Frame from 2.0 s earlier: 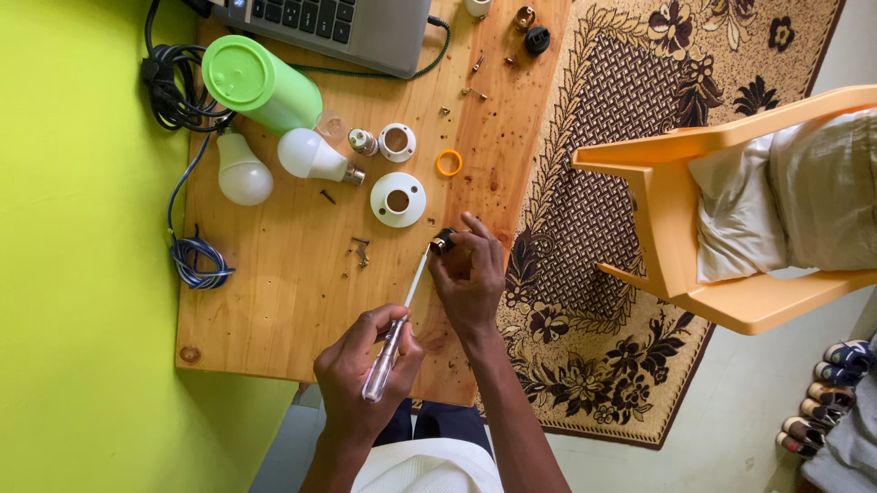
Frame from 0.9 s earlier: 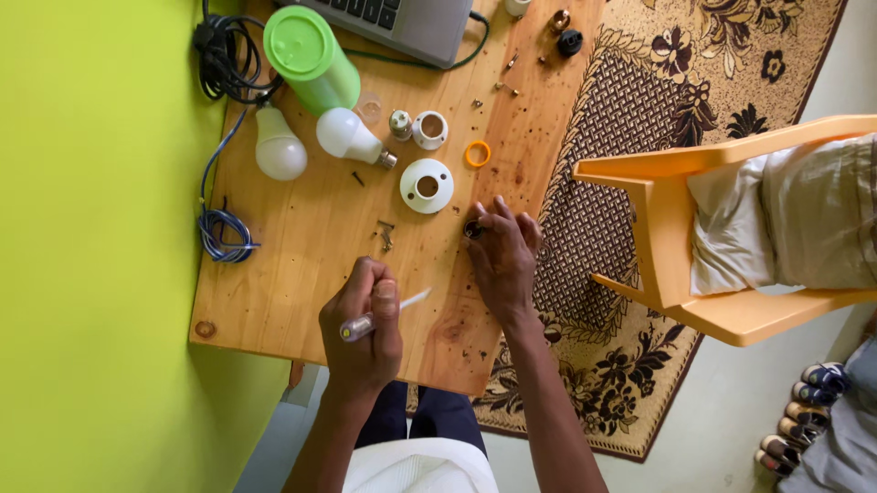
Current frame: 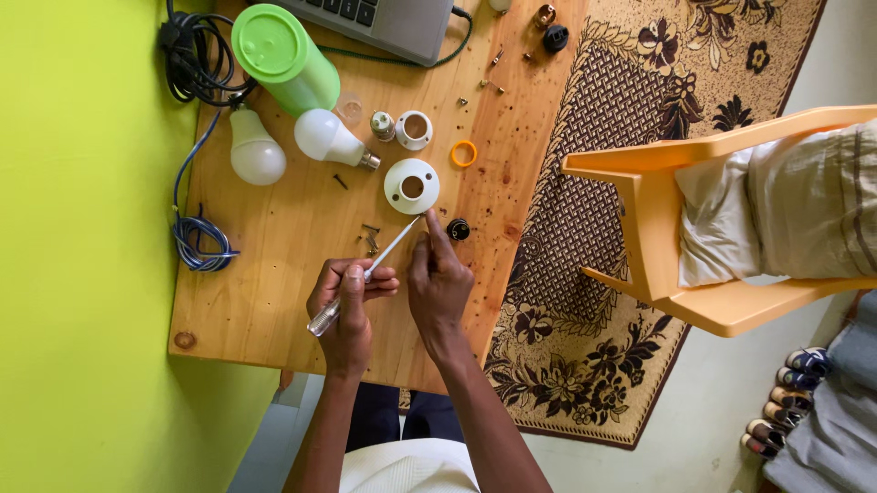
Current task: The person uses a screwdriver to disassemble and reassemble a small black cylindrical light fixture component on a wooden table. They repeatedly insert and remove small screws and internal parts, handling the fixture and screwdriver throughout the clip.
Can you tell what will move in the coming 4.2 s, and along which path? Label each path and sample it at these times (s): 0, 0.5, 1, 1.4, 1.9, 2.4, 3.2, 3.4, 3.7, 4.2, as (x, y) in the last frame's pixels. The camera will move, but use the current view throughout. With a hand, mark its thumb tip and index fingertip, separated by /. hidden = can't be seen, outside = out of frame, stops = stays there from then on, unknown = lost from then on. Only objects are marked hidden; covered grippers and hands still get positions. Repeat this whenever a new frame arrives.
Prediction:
clear-handled screwdriver: (359, 281) (331, 305) (353, 332) (407, 295) (433, 253) (431, 251) (422, 273) (411, 275) (402, 278) (430, 233)
black cylindrical bulb socket: (458, 229) (458, 229) (458, 229) (458, 229) (452, 226) (453, 229) (459, 229) (461, 221) (485, 223) (493, 231)
tiny metal screw: hidden hidden (485, 252) (459, 235) hidden hidden hidden hidden (444, 214) hidden
left hand: (353, 268)/(369, 264) (326, 291)/(342, 289) (349, 294)/(371, 313) (422, 270)/(426, 244) (458, 237)/(445, 215) (457, 242)/(445, 218) (457, 247)/(448, 210) (434, 248)/(428, 218) (421, 248)/(416, 233) (436, 221)/(431, 212)
right hand: (425, 241)/(433, 213) (408, 220)/(415, 219) (487, 254)/(487, 251) (466, 240)/(465, 230) (458, 236)/(455, 225) (463, 247)/(456, 228) (458, 244)/(465, 216) (457, 243)/(454, 222) (477, 235)/(490, 206) (482, 243)/(497, 220)

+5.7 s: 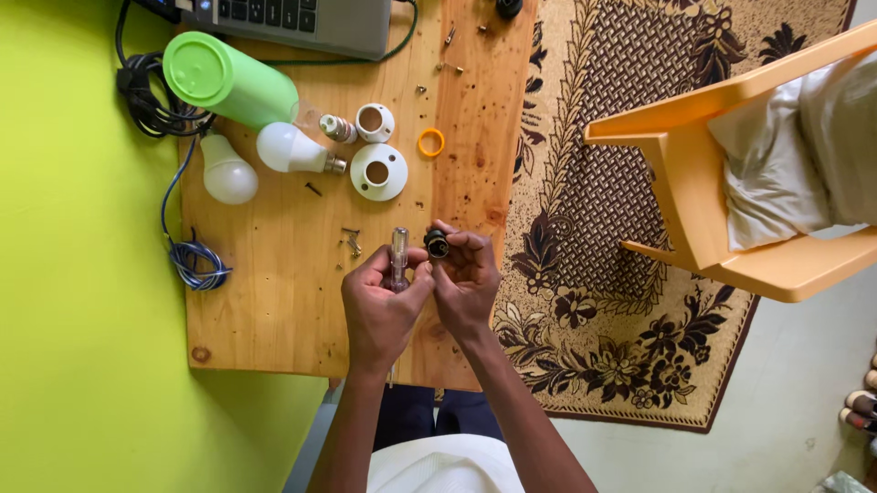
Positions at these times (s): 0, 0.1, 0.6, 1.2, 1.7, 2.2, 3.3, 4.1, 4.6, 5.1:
clear-handled screwdriver: (397, 281) (400, 278) (429, 260) (439, 267) (442, 271) (437, 264) (442, 262) (443, 263) (444, 264) (440, 271)
left hand: (428, 265)/(424, 262) (429, 261)/(426, 260) (435, 255)/(430, 240) (438, 267)/(442, 242) (445, 268)/(444, 244) (443, 260)/(439, 240) stops

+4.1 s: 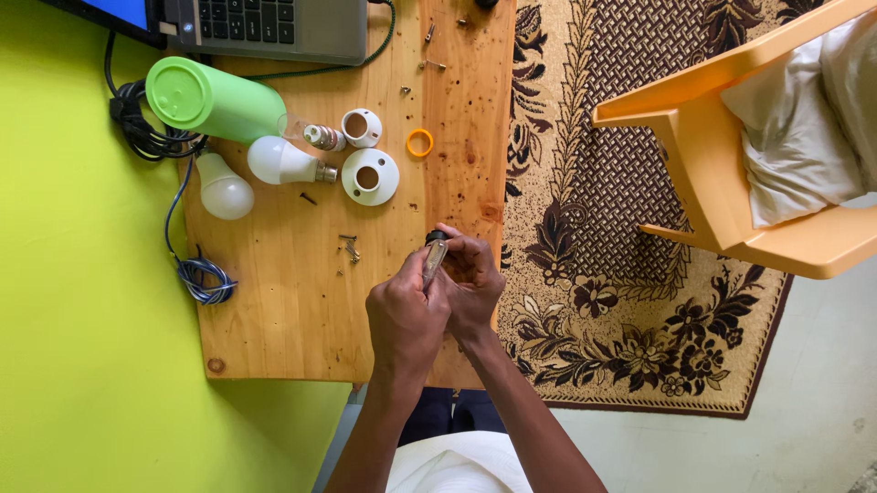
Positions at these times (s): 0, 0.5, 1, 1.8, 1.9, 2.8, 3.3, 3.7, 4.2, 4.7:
clear-handled screwdriver: (430, 271) (430, 272) (421, 282) (394, 270) (393, 269) (372, 277) (377, 271) (394, 280) (411, 281) (399, 292)
black cylindrical bulb socket: (436, 240) (436, 240) (439, 246) (405, 242) (404, 238) (437, 249) (435, 249) (435, 251) (433, 248) (441, 249)
left hand: (436, 269)/(430, 250) (438, 270)/(431, 249) (429, 270)/(424, 247) (412, 256)/(394, 227) (408, 253)/(392, 226) (383, 264)/(373, 254) (406, 260)/(400, 259) (427, 264)/(427, 266) (433, 261)/(427, 252) (425, 265)/(423, 256)
right hand: (427, 261)/(448, 244) (429, 258)/(451, 244) (431, 258)/(452, 244) (407, 260)/(418, 219) (407, 253)/(411, 220) (437, 264)/(448, 236) (436, 266)/(448, 239) (432, 265)/(447, 240) (432, 262)/(447, 241) (438, 263)/(456, 239)

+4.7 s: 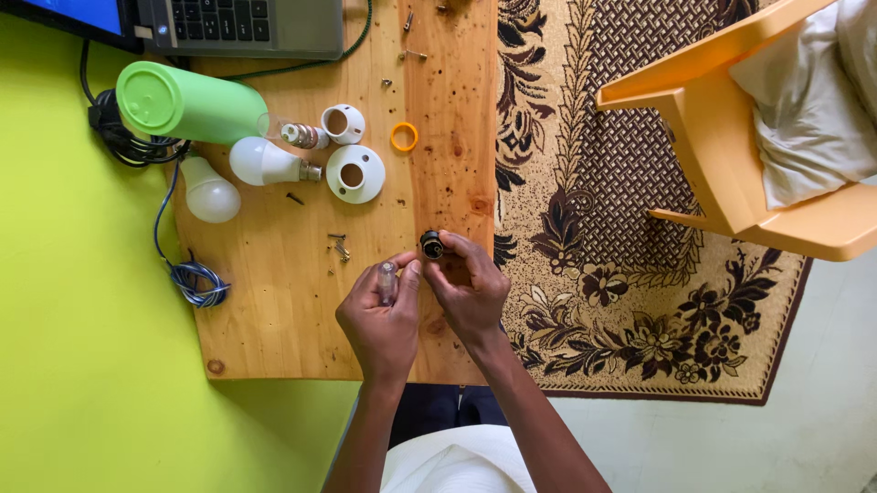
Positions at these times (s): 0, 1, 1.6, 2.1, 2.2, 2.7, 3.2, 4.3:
clear-handled screwdriver: (388, 290) (364, 282) (333, 314) (320, 322) (319, 324) (315, 328) (302, 332) (340, 333)
black cylindrical bulb socket: (432, 245) (375, 250) (338, 261) (320, 265) (320, 267) (317, 272) (305, 279) (348, 291)
left hand: (414, 263)/(411, 253) (384, 261)/(362, 238) (322, 271)/(332, 254) (300, 275)/(322, 267) (301, 277)/(320, 270) (296, 282)/(318, 273) (281, 293)/(302, 273) (335, 303)/(351, 282)
right hand: (430, 259)/(446, 234) (418, 264)/(424, 239) (369, 215)/(375, 212) (377, 235)/(383, 225) (381, 239)/(387, 223) (382, 226)/(389, 222) (355, 249)/(360, 243) (354, 300)/(352, 290)

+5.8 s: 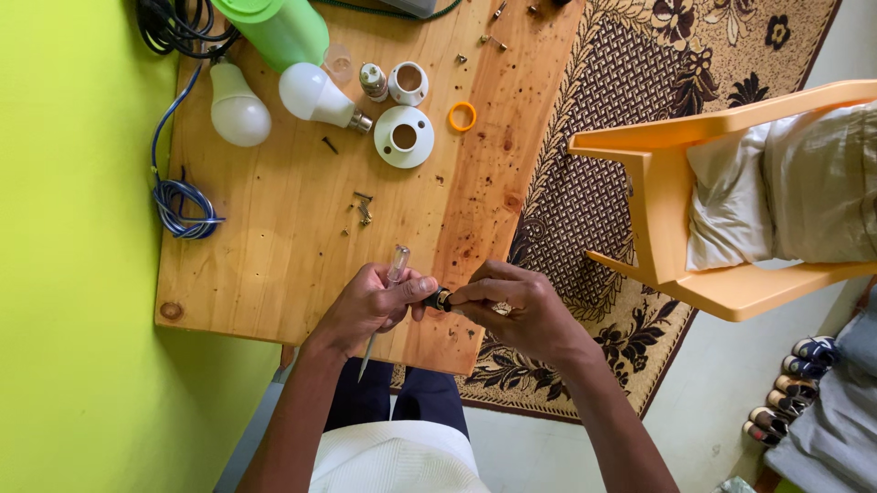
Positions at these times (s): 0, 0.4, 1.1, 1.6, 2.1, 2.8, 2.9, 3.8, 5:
clear-handled screwdriver: (385, 304) (386, 304) (384, 295) (405, 288) (393, 269) (308, 256) (283, 250) (386, 295) (409, 326)
black cylindrical bulb socket: (437, 299) (438, 301) (441, 288) (431, 254) (423, 254) (414, 248) stops
tiny metal screw: (447, 300) (449, 302) hidden hidden hidden (457, 248) (461, 251) (459, 271) (442, 295)
left hand: (430, 281)/(420, 305) (432, 283)/(420, 306) (425, 274)/(430, 288) (436, 286)/(435, 254) (415, 261)/(416, 244) (320, 242)/(326, 264) (298, 228)/(297, 256) (425, 279)/(423, 264) (439, 309)/(431, 296)
right hand: (462, 311)/(455, 298) (462, 312)/(454, 300) (469, 292)/(466, 286) (454, 240)/(429, 234) (439, 264)/(442, 239) (464, 259)/(467, 249) (465, 265)/(469, 252) (472, 281)/(467, 266) (453, 294)/(444, 290)

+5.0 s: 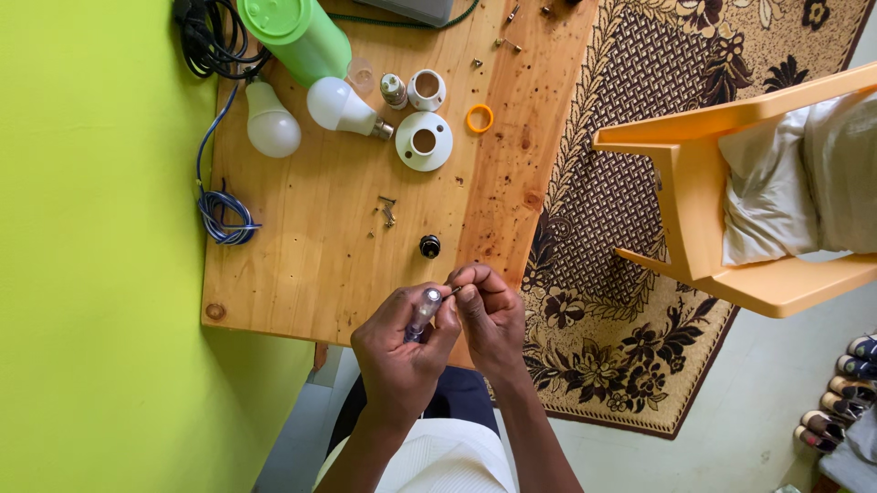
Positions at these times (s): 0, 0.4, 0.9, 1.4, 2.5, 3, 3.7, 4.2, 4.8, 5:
clear-handled screwdriver: (421, 319) (422, 321) (427, 318) (429, 314) (400, 278) (418, 259) (438, 268) (406, 264) (410, 261) (408, 256)
black cylindrical bulb socket: (429, 246) (429, 246) (429, 246) (429, 246) (429, 246) (436, 246) (449, 244) (464, 229) (465, 204) (465, 204)
left hand: (449, 303)/(442, 289) (448, 304)/(438, 296) (450, 309)/(442, 292) (435, 313)/(430, 298) (417, 269)/(411, 261) (429, 255)/(420, 246) (444, 256)/(436, 245) (430, 252)/(434, 256) (438, 253)/(443, 252) (437, 251)/(444, 250)
right hand: (466, 289)/(457, 285) (467, 289)/(457, 285) (469, 292)/(459, 293) (453, 303)/(446, 302) (436, 272)/(452, 239) (425, 257)/(445, 241) (435, 249)/(458, 250) (441, 239)/(483, 233) (452, 226)/(485, 192) (459, 244)/(473, 227)

